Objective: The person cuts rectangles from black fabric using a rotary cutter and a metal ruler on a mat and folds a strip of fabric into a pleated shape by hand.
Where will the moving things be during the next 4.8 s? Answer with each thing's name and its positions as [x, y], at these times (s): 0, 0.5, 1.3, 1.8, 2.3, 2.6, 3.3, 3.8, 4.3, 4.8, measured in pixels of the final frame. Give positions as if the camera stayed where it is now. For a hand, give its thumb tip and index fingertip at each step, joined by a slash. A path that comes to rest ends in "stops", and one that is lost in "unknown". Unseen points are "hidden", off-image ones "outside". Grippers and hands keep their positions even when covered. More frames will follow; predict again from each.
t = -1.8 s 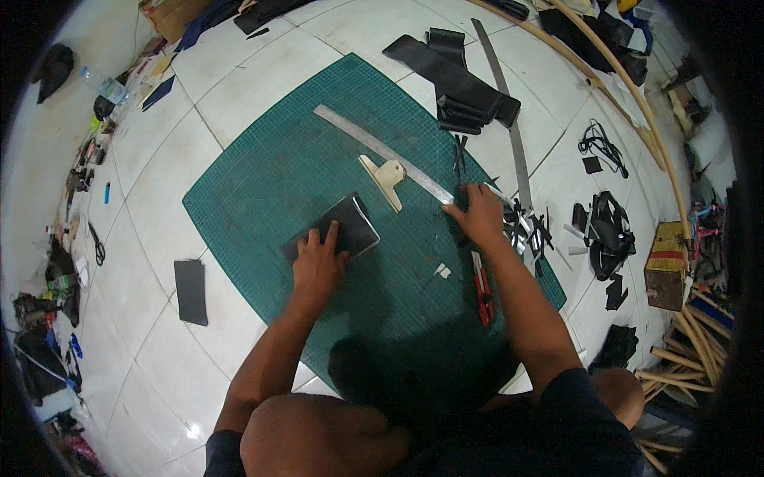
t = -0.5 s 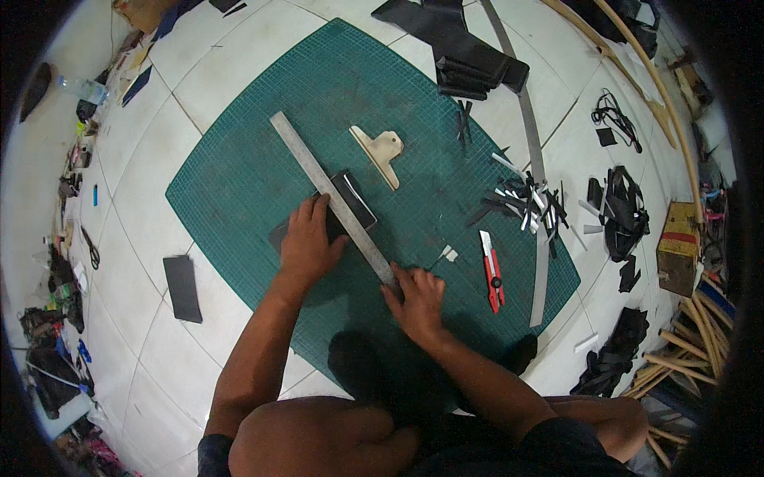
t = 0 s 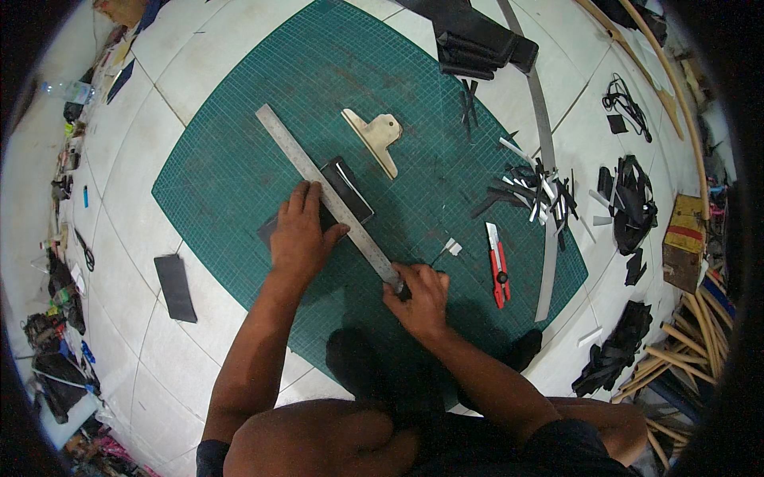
steel ruler: [331, 200] [328, 197] [329, 198] [330, 197] [335, 201] [346, 213] [347, 209] [339, 205] stops
red utility knife: [498, 266] [498, 266] [498, 266] [498, 266] [498, 266] [496, 258] [392, 195] [348, 195] [343, 194] [392, 253]
right hand: [389, 289]/[397, 265] [388, 288]/[397, 267] [388, 287]/[397, 265] [389, 285]/[397, 265] [389, 284]/[398, 261] [486, 254]/[506, 239] [378, 210]/[392, 191] [358, 220]/[365, 206] [356, 219]/[362, 207] [396, 275]/[408, 260]

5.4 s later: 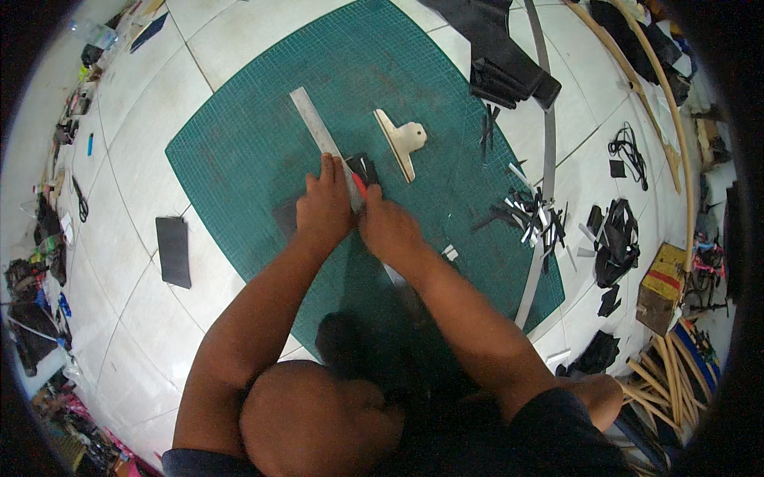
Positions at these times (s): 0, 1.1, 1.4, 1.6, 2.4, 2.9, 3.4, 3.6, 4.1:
red utility knife: [361, 187] [360, 188] [381, 226] [398, 253] [410, 188] [402, 221] [363, 188] [359, 183] [397, 242]
bunch of black and white fabric offcuts: hidden hidden [386, 200] [386, 200] [383, 195] [415, 200] stops
left hand: [349, 212]/[331, 159] [353, 213]/[332, 160] [357, 220]/[334, 160] [361, 219]/[338, 159] [360, 224]/[334, 162] [365, 221]/[338, 157] [355, 217]/[333, 158] [351, 215]/[330, 156] [358, 222]/[333, 158]
right hand: [365, 209]/[373, 200] [363, 211]/[375, 203] [386, 250]/[396, 240] [402, 275]/[413, 268] [401, 210]/[420, 197] [394, 239]/[409, 234] [367, 213]/[379, 205] [366, 211]/[375, 203] [400, 269]/[413, 262]

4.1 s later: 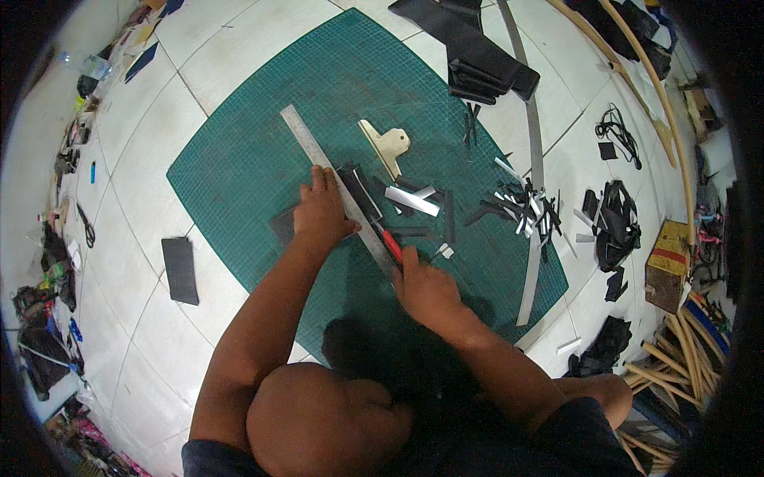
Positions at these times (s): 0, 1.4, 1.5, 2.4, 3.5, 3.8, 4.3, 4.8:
red utility knife: [392, 246] [357, 191] [354, 194] [357, 200] [356, 202] [349, 195] [381, 229] [356, 193]
left hand: [353, 229]/[324, 171] [352, 225]/[325, 169] [346, 221]/[325, 170] [348, 224]/[325, 168] [349, 225]/[325, 169] [341, 219]/[321, 171] [353, 230]/[323, 170] [349, 220]/[325, 170]
right hand: [397, 272]/[409, 263] [366, 221]/[371, 210] [364, 220]/[368, 209] [360, 227]/[373, 217] [363, 226]/[373, 218] [361, 221]/[366, 214] [388, 260]/[399, 249] [361, 219]/[370, 211]

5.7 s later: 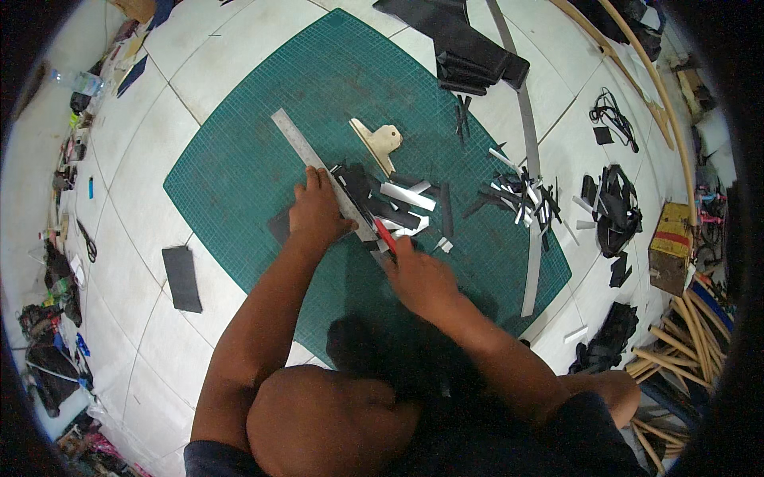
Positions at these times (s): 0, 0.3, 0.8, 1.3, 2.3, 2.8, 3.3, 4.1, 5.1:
steel ruler: [349, 210] [345, 209] [344, 208] [351, 211] [356, 214] [351, 214] [358, 191] [469, 179] [475, 184]
red utility knife: [386, 235] [349, 195] [347, 195] [401, 257] [348, 176] [416, 241] [413, 243] [501, 227] [406, 238]
dark rectangular template: [308, 219] [308, 219] [308, 219] [308, 219] [308, 219] [314, 215] [317, 211] [209, 200] [211, 210]
bunch of black and white fabric offcuts: [394, 204] [394, 204] [394, 204] [394, 204] [421, 202] [432, 220] stops
left hand: [352, 227]/[319, 170] [344, 215]/[322, 170] [347, 224]/[319, 171] [351, 227]/[321, 169] [346, 225]/[320, 170] [335, 216]/[302, 171] [300, 229]/[283, 206] [194, 214]/[195, 213] [307, 225]/[288, 199]
right hand: [395, 267]/[406, 255] [356, 223]/[366, 214] [362, 223]/[367, 214] [409, 280]/[418, 270] [365, 192]/[369, 176] [422, 257]/[430, 236] [408, 262]/[425, 248] [488, 238]/[504, 240] [403, 249]/[420, 236]

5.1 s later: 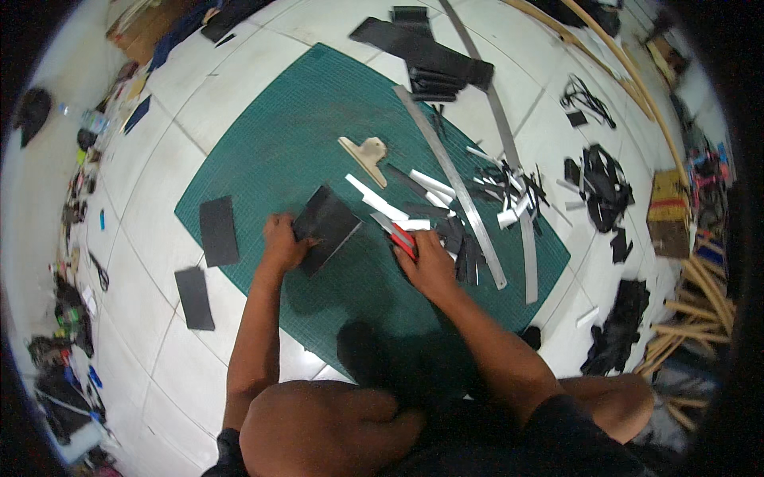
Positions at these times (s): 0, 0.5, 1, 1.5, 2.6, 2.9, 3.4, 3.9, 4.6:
red utility knife: [402, 240] [424, 212] [434, 221] stops
stack of black fabric rectangles: [325, 228] [323, 233] [342, 239] [327, 242] [333, 242] [325, 243] [197, 295] [202, 299] [203, 297]
left hand: [311, 240]/[291, 218] [310, 241]/[299, 230] [346, 264]/[339, 254] [321, 253]/[317, 247] [305, 260]/[313, 251] [309, 275]/[309, 265] [198, 317]/[197, 312] [195, 319]/[198, 315] [205, 305]/[195, 305]
right hand: [401, 249]/[415, 237] [419, 232]/[436, 214] [349, 253]/[362, 241] [344, 253]/[355, 237] [344, 250]/[340, 243] [335, 255]/[339, 248] [351, 252]/[356, 230] stops

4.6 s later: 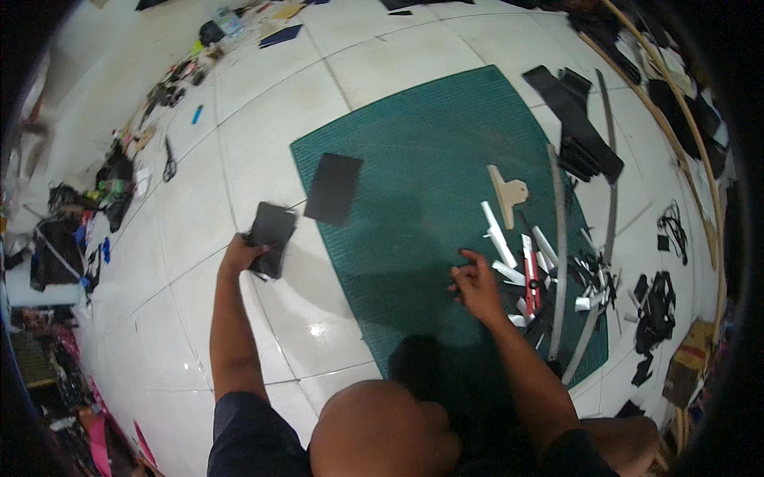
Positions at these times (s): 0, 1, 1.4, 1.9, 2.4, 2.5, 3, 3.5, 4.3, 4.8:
steel ruler: [561, 255] [561, 255] [566, 256] [566, 254] [483, 208] [454, 201] [394, 217] [400, 213] [414, 210] [451, 191]
red utility knife: [530, 277] [543, 265] [566, 246] [577, 244] [505, 214] [479, 213] [548, 280] [518, 320] [585, 299] [553, 242]
stack of black fabric rectangles: [271, 238] [256, 255] [240, 297] stops
black fabric rectangle: [269, 243] [257, 257] [240, 299] stops
bunch of black and white fabric offcuts: [523, 274] [523, 274] [523, 274] [523, 274] [523, 274] [523, 274] [545, 287] [557, 292] [603, 281] [603, 281]
left hand: [270, 247]/[259, 242] [254, 264]/[253, 260] [237, 304]/[239, 298] [226, 302]/[216, 301] [436, 278]/[427, 261] [449, 272]/[443, 259] [383, 262]/[379, 248] [389, 254]/[382, 235] [410, 250]/[406, 233] [364, 193]/[334, 178]
right hand: [456, 272]/[464, 255] [534, 256]/[542, 257] [552, 251]/[565, 245] [555, 254]/[565, 237] [480, 213]/[490, 203] [462, 212]/[471, 209] [551, 279]/[547, 255] [503, 322]/[493, 299] [580, 312]/[586, 296] [553, 245]/[567, 237]

